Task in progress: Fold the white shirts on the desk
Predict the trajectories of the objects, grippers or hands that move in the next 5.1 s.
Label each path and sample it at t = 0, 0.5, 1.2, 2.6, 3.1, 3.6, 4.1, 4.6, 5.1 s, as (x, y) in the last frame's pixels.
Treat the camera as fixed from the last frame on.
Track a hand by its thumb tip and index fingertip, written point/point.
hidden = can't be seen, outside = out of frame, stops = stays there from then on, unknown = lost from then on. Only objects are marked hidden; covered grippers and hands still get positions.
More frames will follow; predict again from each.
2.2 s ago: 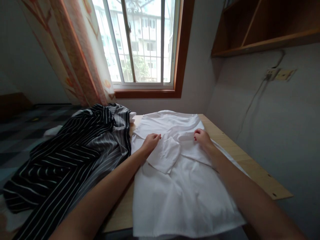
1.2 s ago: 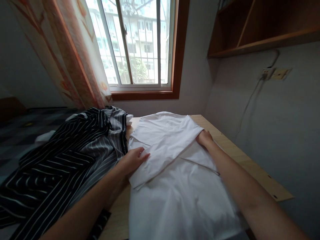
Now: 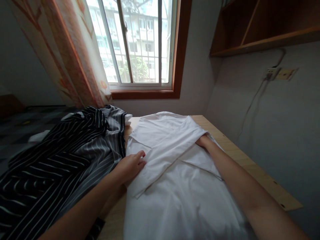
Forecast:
right hand: (192, 137)/(192, 129) (194, 138)/(193, 132) (192, 128)/(192, 126) (186, 129)/(188, 126) (187, 124)/(189, 123) (186, 122)/(189, 120) (190, 133)/(190, 133) (200, 137)/(201, 132) (187, 140)/(187, 135)

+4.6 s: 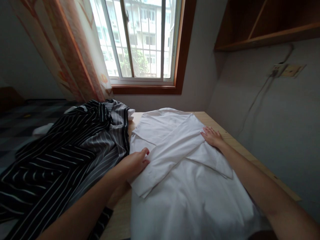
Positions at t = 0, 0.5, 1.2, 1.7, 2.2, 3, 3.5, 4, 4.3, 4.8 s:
left hand: (147, 160)/(148, 155) (147, 160)/(148, 155) (150, 152)/(146, 157) (148, 151)/(145, 156) (146, 153)/(147, 151) (169, 168)/(168, 152) (169, 169)/(172, 156) (169, 169)/(173, 159) (169, 170)/(173, 159) (169, 169)/(170, 156)
right hand: (201, 133)/(203, 129) (188, 135)/(189, 131) (163, 171)/(154, 166) (166, 169)/(163, 170) (165, 177)/(165, 176) (169, 151)/(164, 147) (173, 149)/(176, 139) (180, 141)/(178, 134) (172, 148)/(166, 143) (196, 134)/(196, 130)

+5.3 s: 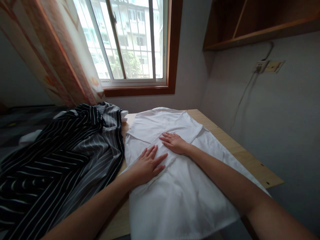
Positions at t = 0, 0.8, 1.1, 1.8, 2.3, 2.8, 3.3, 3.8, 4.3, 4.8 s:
white shirt: (175, 163) (175, 162) (174, 158) (172, 156) (173, 158) (175, 161) stops
right hand: (163, 143)/(159, 138) (176, 123)/(179, 119) (178, 120)/(181, 117) (180, 117)/(183, 115) (178, 120)/(177, 118) (161, 144)/(160, 136) (185, 130)/(185, 125) (194, 127)/(193, 124) (166, 139)/(165, 132) (168, 138)/(168, 132)

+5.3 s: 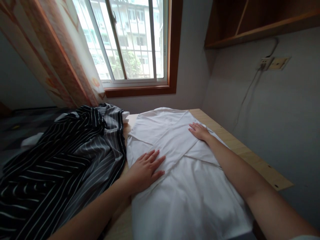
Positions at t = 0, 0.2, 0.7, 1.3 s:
white shirt: (178, 165) (177, 164) (179, 158) (179, 158)
left hand: (165, 173)/(165, 158) (163, 174)/(162, 158) (163, 161)/(162, 150) (134, 149)/(134, 148)
right hand: (189, 129)/(189, 125) (190, 128)/(190, 124) (186, 125)/(186, 122) (166, 150)/(165, 143)

